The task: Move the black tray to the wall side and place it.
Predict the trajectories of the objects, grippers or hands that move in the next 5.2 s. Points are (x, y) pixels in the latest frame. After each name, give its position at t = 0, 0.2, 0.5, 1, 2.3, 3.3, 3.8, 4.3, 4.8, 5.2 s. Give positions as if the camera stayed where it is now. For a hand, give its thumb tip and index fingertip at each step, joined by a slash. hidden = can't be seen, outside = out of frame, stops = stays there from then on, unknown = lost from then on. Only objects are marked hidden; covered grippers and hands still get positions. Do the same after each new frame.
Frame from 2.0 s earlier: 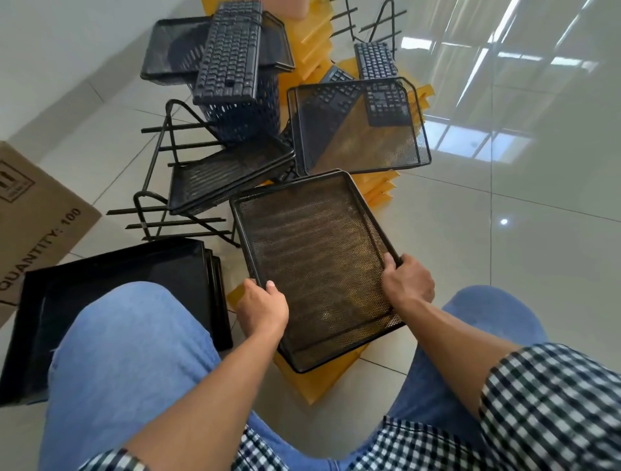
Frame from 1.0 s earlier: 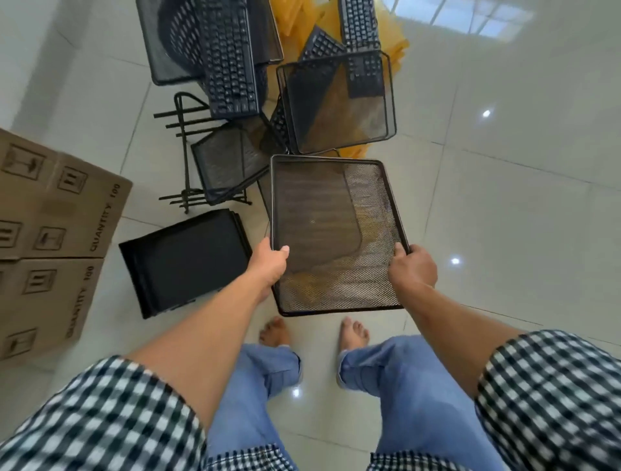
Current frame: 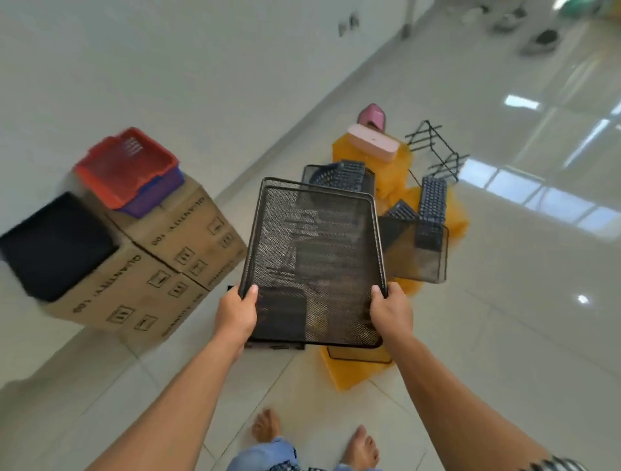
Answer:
black mesh tray: (312, 264) (272, 250) (221, 246) (143, 263) (122, 267) (124, 268) (123, 267) (116, 263) (119, 239) (119, 239)
left hand: (251, 285)/(256, 287) (198, 287)/(206, 287) (115, 295)/(125, 293) outside outside/(8, 282) (26, 279)/(23, 281) (34, 274)/(28, 280) (2, 265)/(3, 267) outside (8, 300)/(19, 272)
right hand: (377, 286)/(374, 292) (327, 268)/(329, 272) (248, 256)/(252, 255) (119, 274)/(123, 267) (84, 224)/(95, 217) (77, 240)/(101, 222) (76, 241)/(103, 222) (62, 243)/(87, 221) (25, 271)/(55, 238) (60, 311)/(91, 277)

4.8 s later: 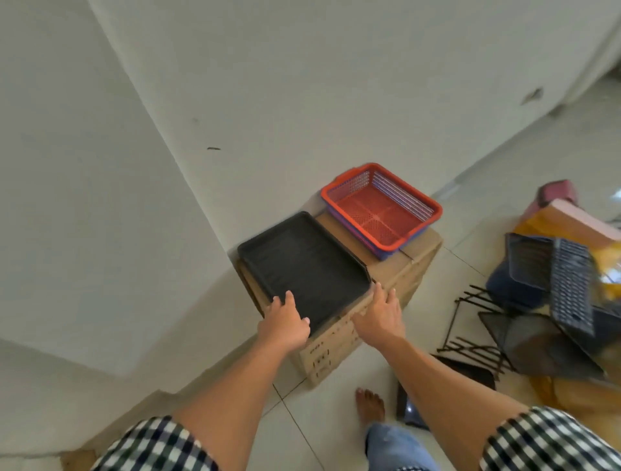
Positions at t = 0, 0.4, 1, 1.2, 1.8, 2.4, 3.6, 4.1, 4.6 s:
black mesh tray: (577, 400) (577, 400) (577, 400) (577, 400) (577, 400) (577, 400) (595, 433) outside outside
left hand: (307, 315)/(287, 287) (416, 368)/(398, 327) outside outside outside outside (569, 445)/(552, 433) outside outside
right hand: (354, 315)/(381, 281) (465, 397)/(511, 364) outside outside outside outside outside outside outside

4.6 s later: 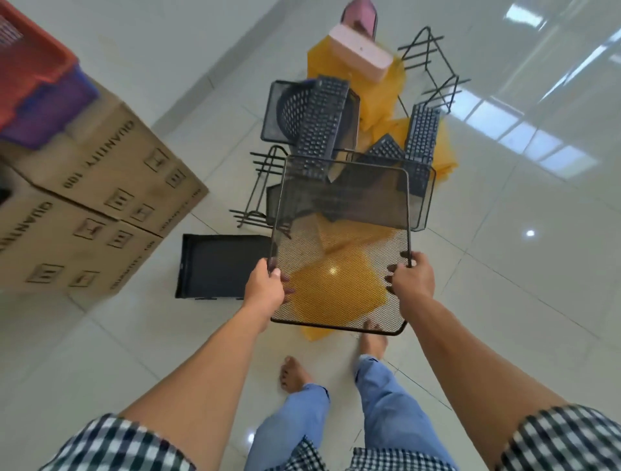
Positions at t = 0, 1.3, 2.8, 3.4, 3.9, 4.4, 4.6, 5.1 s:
black mesh tray: (342, 245) (44, 173) (11, 199) (22, 202) (28, 201) (4, 198) stops
left hand: (271, 269)/(278, 264) outside outside outside outside outside outside (150, 321)/(155, 273)
right hand: (401, 264)/(400, 253) (53, 152)/(51, 161) outside outside outside (3, 230)/(52, 204) (57, 256)/(107, 235) (201, 350)/(260, 346)

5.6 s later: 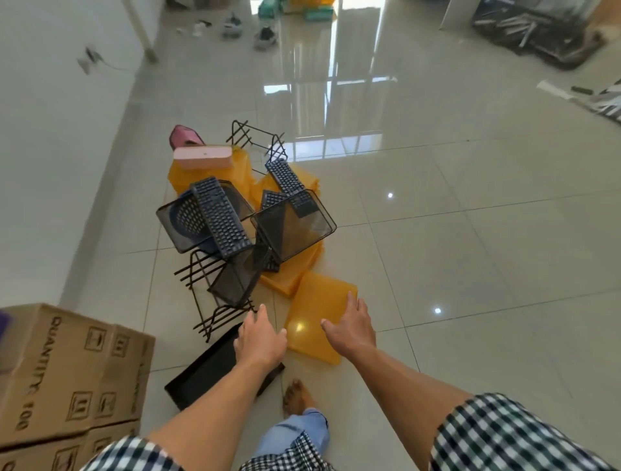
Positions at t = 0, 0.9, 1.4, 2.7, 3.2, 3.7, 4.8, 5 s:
black mesh tray: (204, 214) (204, 214) (204, 214) (204, 214) (204, 214) (204, 214) (220, 217) (227, 212)
black keyboard: (220, 217) (220, 217) (220, 217) (219, 225) (229, 219) (279, 210) (283, 207) (280, 200)
left hand: (284, 327)/(259, 302) (279, 227)/(251, 220) (290, 210)/(260, 211) (247, 244)/(229, 255) (243, 234)/(228, 243) (269, 223)/(266, 226) (256, 230)/(248, 235) (260, 234)/(252, 239)
right hand: (322, 317)/(354, 289) (314, 215)/(326, 194) (320, 187)/(323, 168) (237, 226)/(244, 228) (253, 217)/(254, 222) (293, 198)/(300, 207) (282, 198)/(291, 192) (272, 185)/(281, 183)

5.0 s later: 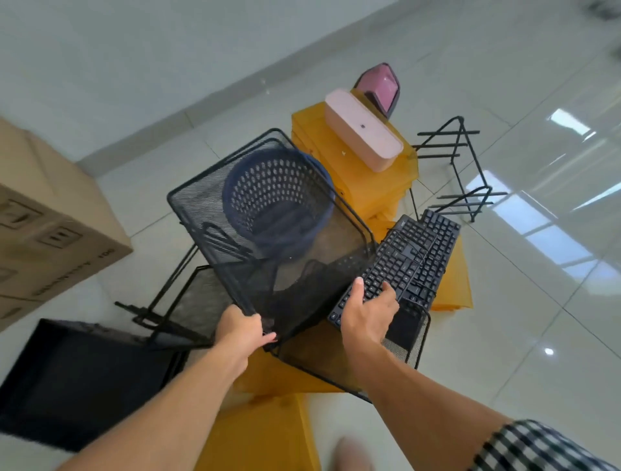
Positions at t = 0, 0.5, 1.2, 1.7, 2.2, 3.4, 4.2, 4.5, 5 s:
black mesh tray: (272, 233) (32, 364) hidden hidden outside outside outside outside outside
left hand: (253, 323)/(244, 308) outside unknown
right hand: (361, 278)/(385, 282) (229, 426)/(221, 447) unknown

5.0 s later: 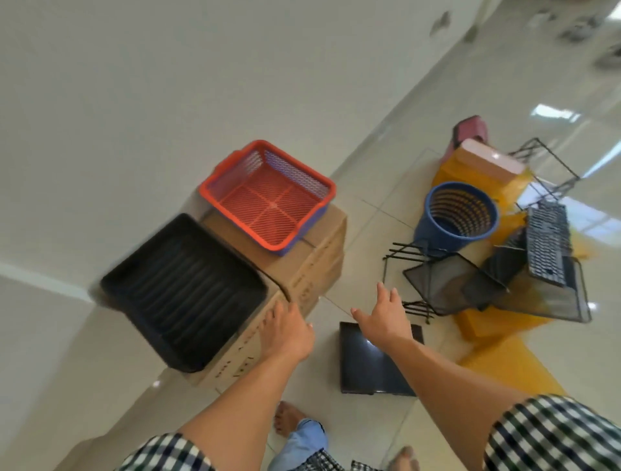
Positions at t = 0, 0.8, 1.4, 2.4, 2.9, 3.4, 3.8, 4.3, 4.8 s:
black mesh tray: (454, 284) (454, 284) (454, 284) (454, 284) (451, 289) (489, 303) (522, 286) (444, 250) (406, 263)
left hand: (310, 320)/(291, 296) (590, 402)/(572, 349) (573, 375)/(561, 327) (506, 297)/(482, 281) (471, 315)/(452, 298) (477, 301)/(450, 304) (489, 310)/(485, 302) (403, 276)/(387, 263) (383, 228)/(407, 226)
right hand: (354, 306)/(383, 282) outside outside (523, 290)/(541, 297) (489, 293)/(500, 294) (550, 328)/(559, 330) (597, 353)/(602, 350) (557, 315)/(591, 290) (486, 219)/(474, 174)

